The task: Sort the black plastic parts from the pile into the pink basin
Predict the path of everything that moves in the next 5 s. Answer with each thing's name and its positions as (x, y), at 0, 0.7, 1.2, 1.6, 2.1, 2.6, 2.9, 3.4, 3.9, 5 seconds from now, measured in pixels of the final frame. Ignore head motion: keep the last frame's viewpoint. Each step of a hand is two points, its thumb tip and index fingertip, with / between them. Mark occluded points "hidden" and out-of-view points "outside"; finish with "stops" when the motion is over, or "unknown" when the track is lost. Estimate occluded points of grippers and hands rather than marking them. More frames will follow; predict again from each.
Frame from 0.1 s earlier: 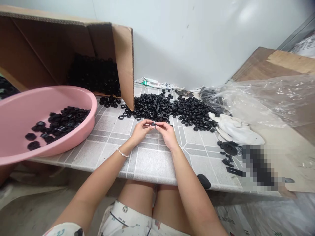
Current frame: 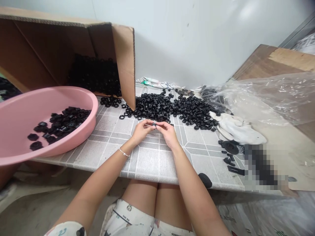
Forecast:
left hand: (156, 127)/(154, 124) (156, 128)/(155, 124) (156, 128)/(154, 126) (159, 131)/(157, 126) (158, 127)/(156, 126) (152, 119)/(156, 127) (157, 128)/(156, 122) (159, 130)/(156, 123) (158, 129)/(157, 126) (158, 127)/(156, 131)
right hand: (156, 126)/(156, 124) (157, 126)/(157, 125) (155, 127)/(156, 126) (160, 122)/(161, 131) (157, 127)/(157, 127) (161, 123)/(161, 128) (159, 124)/(160, 128) (157, 126)/(158, 127) (157, 126)/(158, 126) (158, 126)/(160, 131)

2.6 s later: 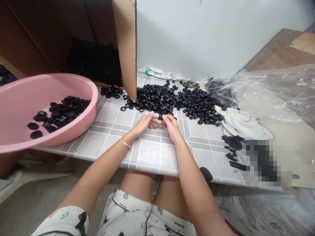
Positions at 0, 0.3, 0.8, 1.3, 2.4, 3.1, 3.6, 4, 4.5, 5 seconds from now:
black plastic ring frame: (175, 128) (175, 128) (175, 128) (175, 128) (175, 128) (175, 128) (175, 128) (175, 128) (162, 122) (159, 119)
left hand: (155, 111)/(158, 119) (159, 121)/(158, 114) (161, 122)/(158, 116) (160, 122)/(159, 118) (161, 120)/(158, 123) (158, 114)/(155, 116) (88, 95)/(94, 86) (154, 113)/(156, 113) (164, 125)/(165, 122) (162, 120)/(160, 117)
right hand: (163, 115)/(163, 121) (161, 116)/(162, 121) (159, 118)/(160, 120) (159, 118)/(160, 119) (160, 119)/(162, 124) (185, 109)/(174, 119) (174, 114)/(175, 120) (181, 119)/(182, 121) (164, 120)/(166, 122) (188, 120)/(188, 115)

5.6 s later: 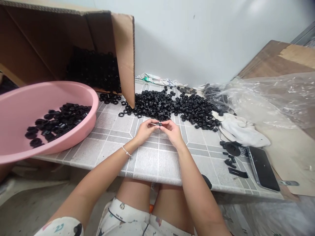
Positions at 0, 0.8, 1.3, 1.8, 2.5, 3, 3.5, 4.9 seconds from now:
right hand: (160, 127)/(162, 124) (161, 125)/(159, 120) (168, 120)/(161, 126) (169, 119)/(161, 123) (167, 120)/(160, 123) (159, 126)/(159, 128) (162, 122)/(159, 128) (177, 117)/(167, 125)

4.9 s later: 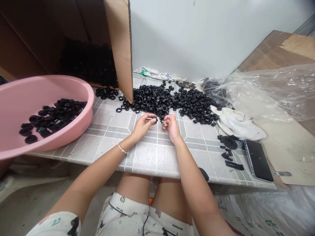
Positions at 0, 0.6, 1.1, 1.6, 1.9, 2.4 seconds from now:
black plastic ring frame: (155, 118) (85, 97) (112, 113) hidden hidden hidden
small black plastic insert: (155, 118) (85, 97) (112, 113) hidden hidden hidden
left hand: (157, 120)/(156, 117) (78, 93)/(92, 89) (104, 95)/(105, 94) (95, 99)/(93, 87) (163, 128)/(165, 121) (164, 128)/(165, 124)
right hand: (174, 112)/(165, 120) (167, 116)/(164, 121) (169, 119)/(167, 118) (181, 120)/(177, 117) (166, 122)/(166, 117) (177, 117)/(179, 113)

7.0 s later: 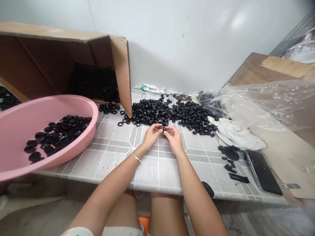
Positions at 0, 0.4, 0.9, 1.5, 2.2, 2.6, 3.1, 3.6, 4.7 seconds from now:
left hand: (163, 131)/(163, 126) (161, 133)/(161, 129) (162, 134)/(161, 131) (163, 134)/(162, 132) (163, 134)/(163, 129) (162, 135)/(164, 131) (162, 135)/(165, 133) (163, 134)/(163, 129) (163, 137)/(167, 132)

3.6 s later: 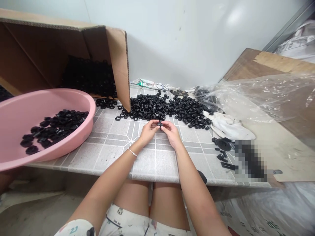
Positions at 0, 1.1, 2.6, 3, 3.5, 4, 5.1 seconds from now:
right hand: (161, 127)/(161, 123) (164, 123)/(163, 127) (162, 125)/(161, 130) (164, 124)/(161, 123) (163, 125)/(161, 130) (164, 124)/(161, 130) (167, 121)/(166, 129)

